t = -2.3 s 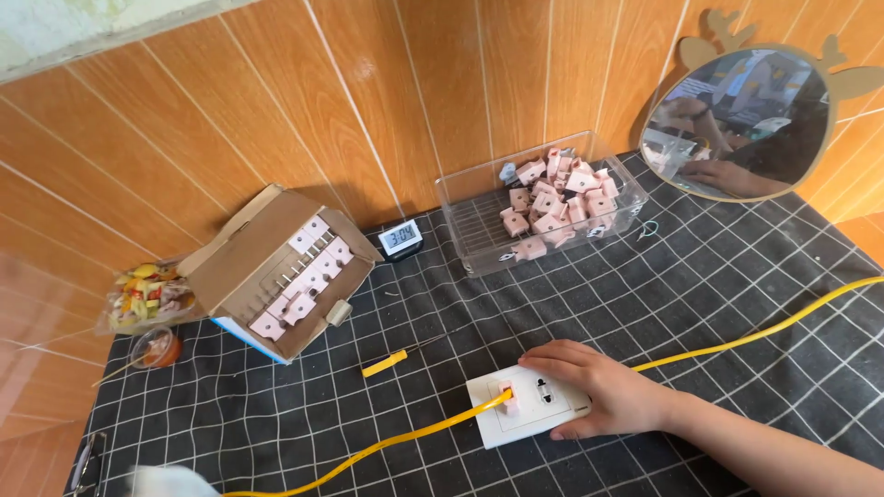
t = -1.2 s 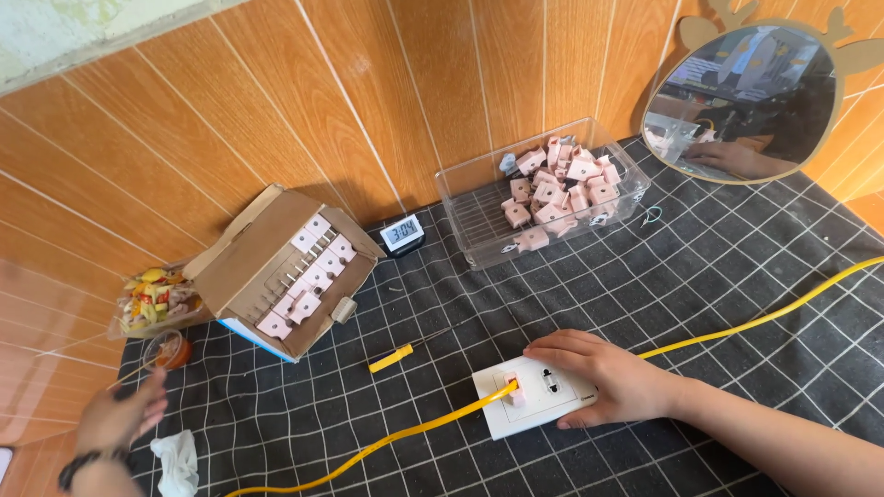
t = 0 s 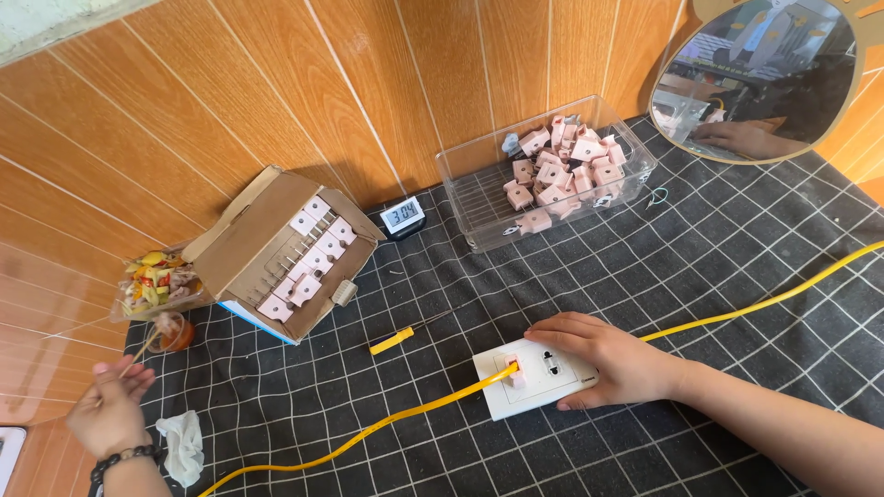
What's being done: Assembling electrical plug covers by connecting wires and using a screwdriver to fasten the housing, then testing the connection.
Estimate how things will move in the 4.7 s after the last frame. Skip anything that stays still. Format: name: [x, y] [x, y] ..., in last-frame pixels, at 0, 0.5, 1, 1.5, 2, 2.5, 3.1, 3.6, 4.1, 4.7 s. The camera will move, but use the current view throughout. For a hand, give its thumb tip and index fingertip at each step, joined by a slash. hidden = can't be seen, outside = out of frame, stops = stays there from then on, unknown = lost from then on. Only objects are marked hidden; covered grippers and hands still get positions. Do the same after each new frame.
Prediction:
wooden food skewer: [139, 353] [141, 351] [125, 369] [131, 364] [152, 364] [150, 361] [151, 358] [154, 360] [154, 356] [127, 363]
left hand: [102, 358]/[131, 359] [94, 360]/[131, 357] [74, 390]/[113, 379] [97, 376]/[124, 374] [127, 366]/[145, 365] [125, 365]/[148, 363] [132, 360]/[154, 358] [136, 358]/[156, 356] [138, 357]/[157, 355] [89, 378]/[122, 367]

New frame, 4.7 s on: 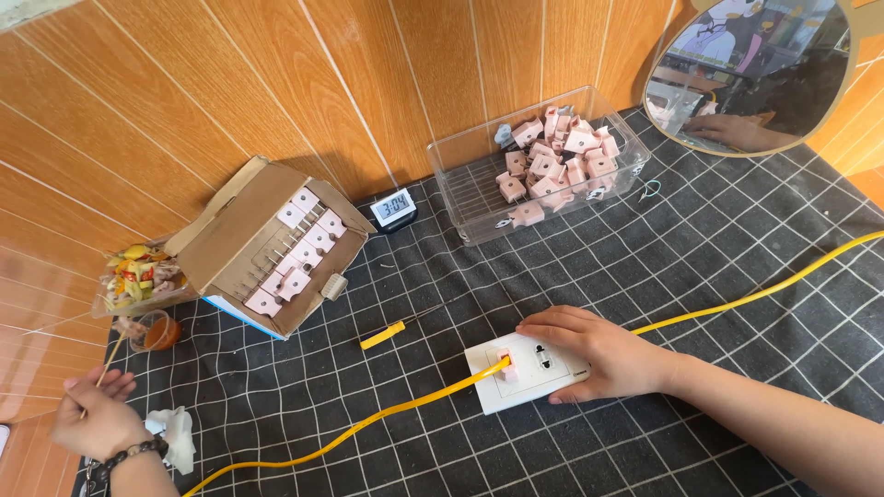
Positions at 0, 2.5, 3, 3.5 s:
wooden food skewer: [109, 362] hidden hidden [3, 350]

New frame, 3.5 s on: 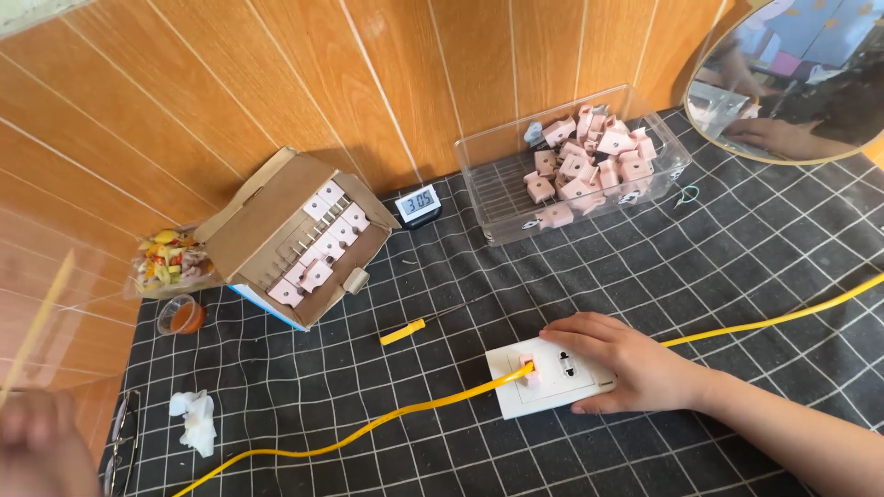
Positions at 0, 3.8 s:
left hand: outside/[6, 443] [545, 479]/[546, 435]

